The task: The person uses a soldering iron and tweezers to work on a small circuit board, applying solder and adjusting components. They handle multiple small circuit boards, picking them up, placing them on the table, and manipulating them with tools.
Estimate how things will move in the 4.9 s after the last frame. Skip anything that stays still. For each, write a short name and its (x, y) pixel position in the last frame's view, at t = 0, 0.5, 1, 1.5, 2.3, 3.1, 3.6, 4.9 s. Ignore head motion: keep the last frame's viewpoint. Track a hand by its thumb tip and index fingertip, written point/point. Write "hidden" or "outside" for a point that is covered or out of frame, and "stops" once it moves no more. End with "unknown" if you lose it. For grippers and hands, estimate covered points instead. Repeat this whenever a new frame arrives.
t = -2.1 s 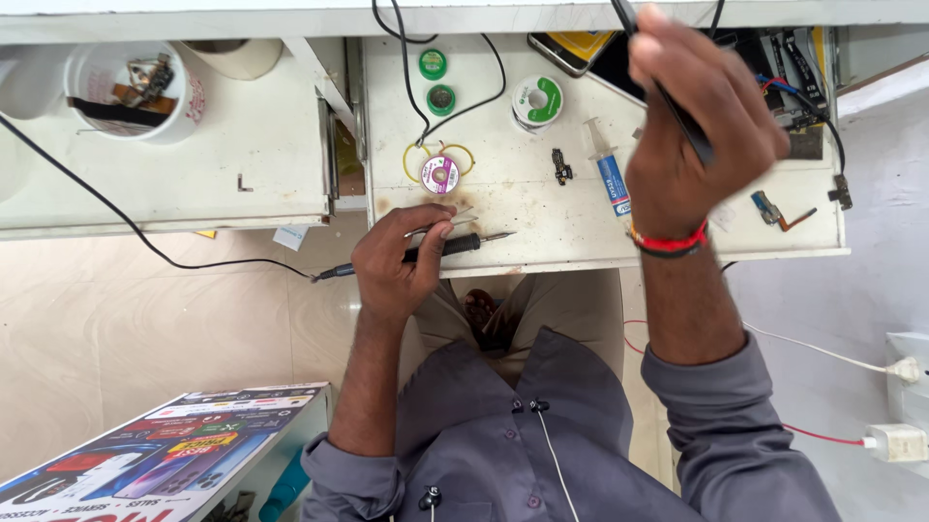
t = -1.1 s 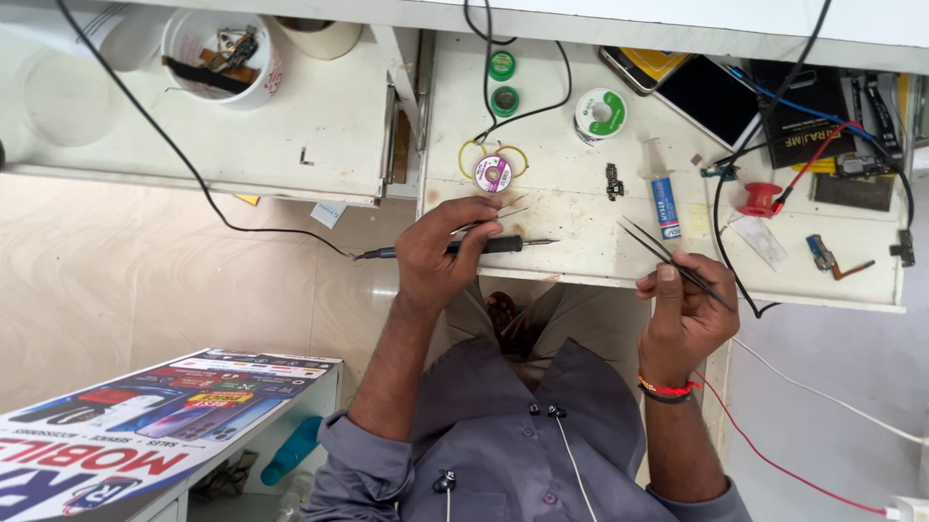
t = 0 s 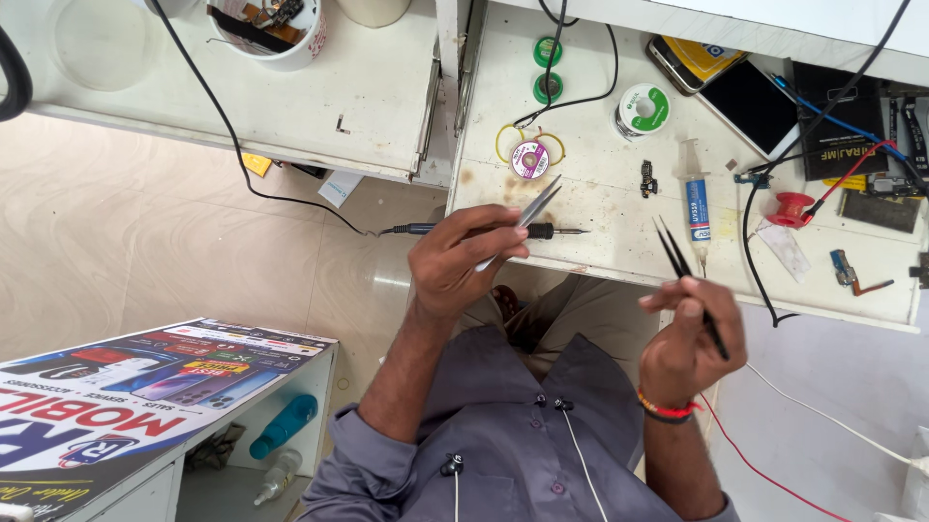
black tweezers: (692, 287) (580, 312) (531, 317) (732, 323) (724, 347) (722, 363) (740, 375) (745, 359)
silver tweezers: (520, 223) (518, 328) (442, 384) (683, 355) (682, 351) (680, 366) (697, 373) (700, 360)
small dark circuit board: hidden hidden hidden hidden hidden (422, 183) (505, 263) (549, 323)
left hand: (528, 249)/(522, 231) (510, 329)/(514, 315) (440, 375)/(431, 367) (290, 168)/(281, 144) (317, 56)/(316, 51) (412, 188)/(414, 178) (491, 273)/(493, 259) (537, 322)/(535, 315)
right hand: (692, 289)/(689, 272) (544, 339)/(540, 334) (502, 330)/(499, 318) (671, 357)/(680, 335) (676, 351)/(686, 348) (669, 375)/(688, 365) (686, 359)/(707, 369) (691, 349)/(710, 357)

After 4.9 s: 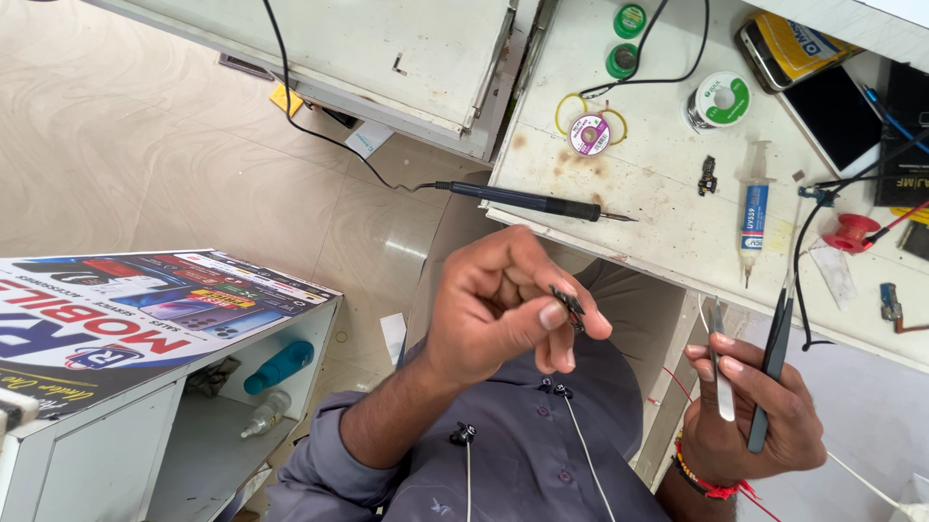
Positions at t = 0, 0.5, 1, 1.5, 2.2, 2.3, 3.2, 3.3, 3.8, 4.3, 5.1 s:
black tweezers: (772, 365) (769, 365) (767, 363) (768, 361) (765, 358) (765, 358) (746, 361) (747, 361) (738, 357) stops
silver tweezers: (720, 360) (716, 360) (717, 359) (716, 357) (712, 353) (713, 353) (701, 356) (701, 355) (693, 354) stops
small dark circuit board: (568, 306) (620, 362) (631, 367) (624, 356) (618, 347) (619, 346) (544, 239) (545, 240) (552, 241) (560, 243) (349, 22)
left hand: (554, 303)/(552, 294) (612, 349)/(612, 338) (626, 386)/(610, 356) (622, 385)/(595, 344) (615, 380)/(583, 327) (616, 380)/(585, 324) (546, 263)/(519, 216) (547, 264)/(521, 220) (555, 267)/(529, 228) (560, 270)/(535, 229) (367, 52)/(329, 6)
right hand: (712, 346)/(732, 359) (706, 347)/(731, 356) (706, 345)/(731, 356) (703, 345)/(730, 355) (705, 342)/(727, 351) (705, 342)/(728, 350) (688, 343)/(717, 349) (690, 344)/(717, 349) (683, 343)/(711, 346) stops

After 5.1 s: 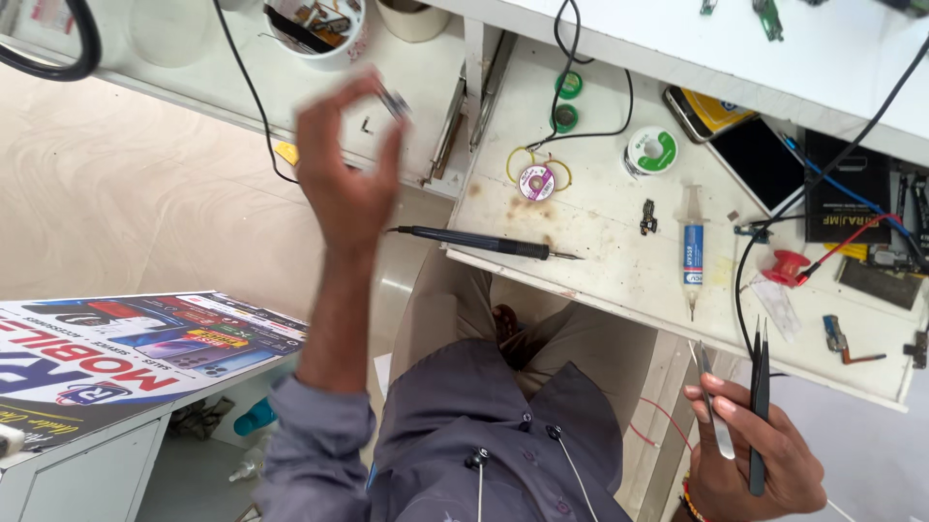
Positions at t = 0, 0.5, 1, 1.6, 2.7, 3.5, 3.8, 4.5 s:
black tweezers: (759, 407) (753, 403) (716, 395) (698, 406) (743, 210) (738, 205) (815, 269) (793, 320)
silver tweezers: (713, 402) (711, 403) (672, 394) (663, 396) (520, 347) (518, 347) (516, 350) (595, 326)
left hand: (407, 125)/(377, 93) (352, 163)/(343, 150) (643, 441)/(641, 386) (655, 390)/(657, 367) (532, 349)/(523, 337) (532, 349)/(526, 340) (526, 351)/(521, 341) (626, 346)/(635, 339)
right hand: (706, 391)/(723, 394) (698, 392)/(715, 393) (684, 389)/(684, 391) (656, 409)/(668, 402) (723, 210)/(731, 192) (731, 200)/(732, 191) (843, 276)/(815, 262) (831, 321)/(801, 309)

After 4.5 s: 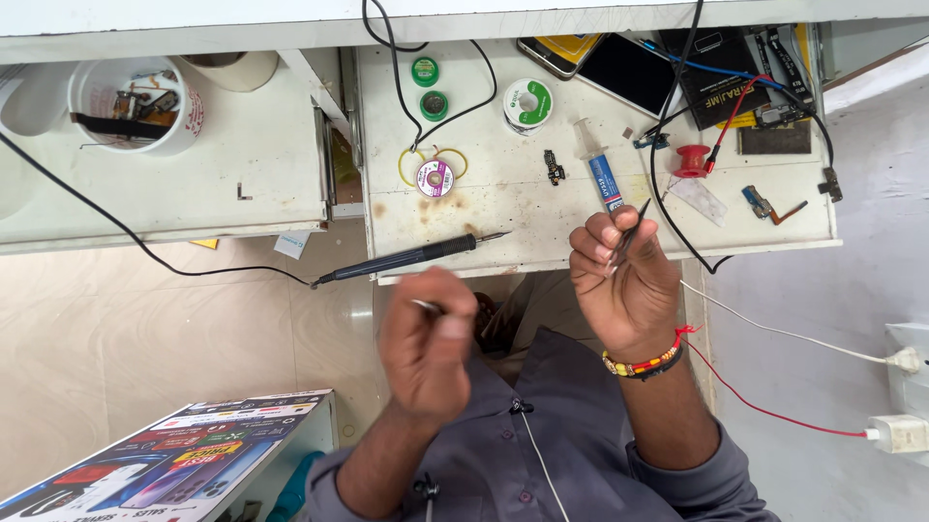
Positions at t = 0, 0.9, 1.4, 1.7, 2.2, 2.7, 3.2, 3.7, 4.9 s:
black tweezers: (629, 239) (650, 250) (700, 274) (730, 353) (726, 374) (728, 370) (727, 384) (717, 311) (654, 308)
silver tweezers: (431, 307) (466, 306) (461, 299) (469, 306) (479, 313) (481, 328) (490, 330) (497, 353) (524, 365)
left hand: (467, 315)/(469, 306) (557, 307)/(544, 291) (541, 324)/(539, 307) (554, 322)/(551, 306) (574, 332)/(565, 307) (579, 326)/(573, 305) (581, 322)/(574, 299) (584, 322)/(579, 304) (577, 323)/(577, 313)
right hand: (657, 228)/(629, 227) (688, 249)/(653, 248) (736, 286)/(697, 274) (766, 382)/(742, 333) (731, 396)/(724, 348) (725, 392)/(727, 347) (712, 393)/(722, 361) (732, 327)/(701, 307) (665, 311)/(648, 299)

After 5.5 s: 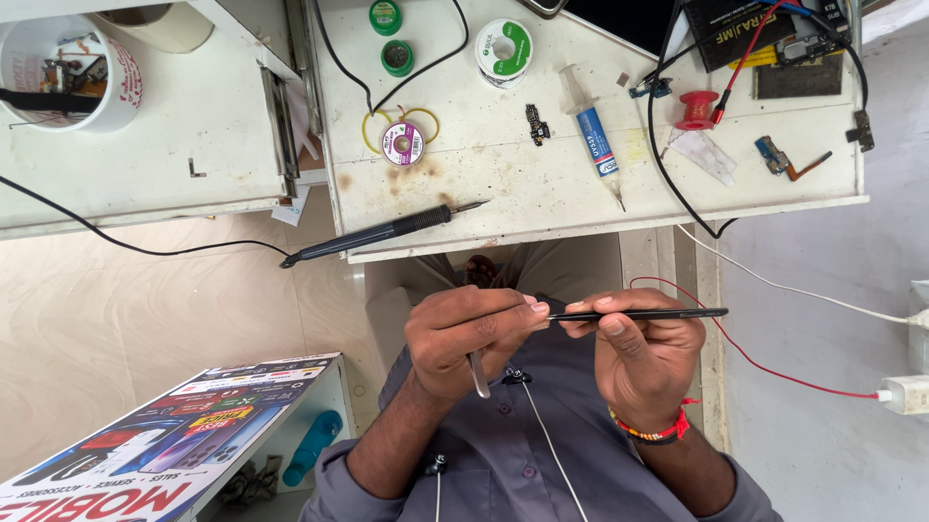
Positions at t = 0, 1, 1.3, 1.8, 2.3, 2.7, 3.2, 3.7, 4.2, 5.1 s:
black tweezers: (639, 315) (636, 314) (639, 310) (670, 297) (679, 297) (681, 304) (701, 305) (699, 292) stops
silver tweezers: (478, 370) (471, 357) (475, 350) (457, 235) (408, 215) (367, 198) stops
small circuit board with metal connectors: (536, 125) (536, 125) (536, 125) (536, 125) (536, 125) (506, 126) (418, 262) (431, 272) (459, 274) (458, 283)
left hand: (543, 321)/(540, 311) (540, 330)/(533, 318) (542, 319)/(534, 307) (491, 224)/(443, 182) (461, 178)/(445, 151) (507, 143)/(483, 116) (371, 270)/(461, 239) (388, 283)/(477, 258) (415, 283)/(505, 262) (408, 289)/(502, 277)
right hand: (611, 315)/(602, 300) (615, 318)/(603, 306) (616, 311)/(608, 299) (655, 298)/(643, 291) (664, 297)/(652, 290) (667, 302)/(654, 294) (687, 302)/(675, 298) (688, 294)/(674, 294) (687, 295)/(674, 296) (688, 291)/(671, 288)

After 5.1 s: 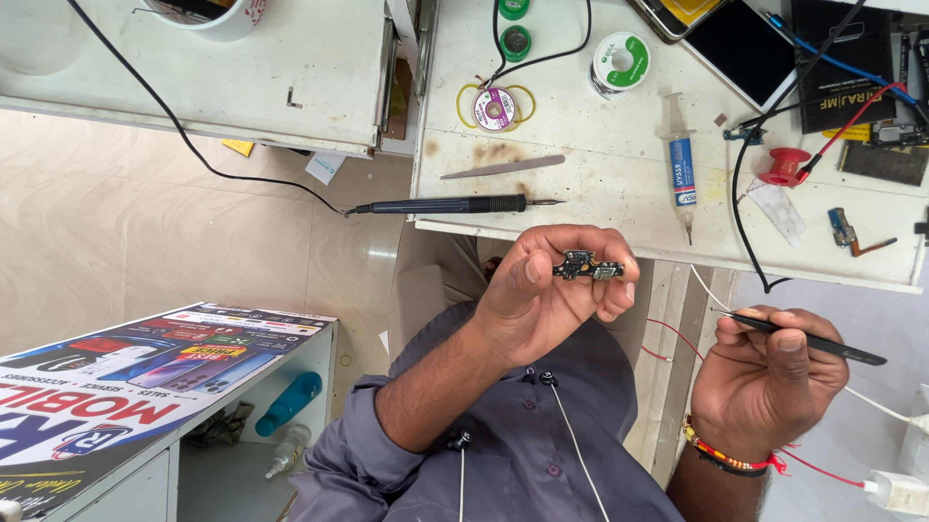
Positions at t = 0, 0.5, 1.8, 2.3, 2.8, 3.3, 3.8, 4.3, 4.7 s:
black tweezers: (800, 336) (799, 333) (811, 332) (808, 329) (808, 329) (810, 327) stops
small circuit board with metal connectors: (588, 267) (592, 260) (634, 257) (657, 288) stops
left hand: (527, 262)/(613, 273) (526, 258)/(615, 272) (619, 310)/(610, 222) (642, 350)/(629, 265) stops
right hand: (792, 333)/(769, 326) (794, 329)/(771, 322) (803, 329)/(782, 320) (803, 329)/(782, 318) (801, 328)/(782, 318) (802, 326)/(783, 317) (804, 326)/(785, 315) stops

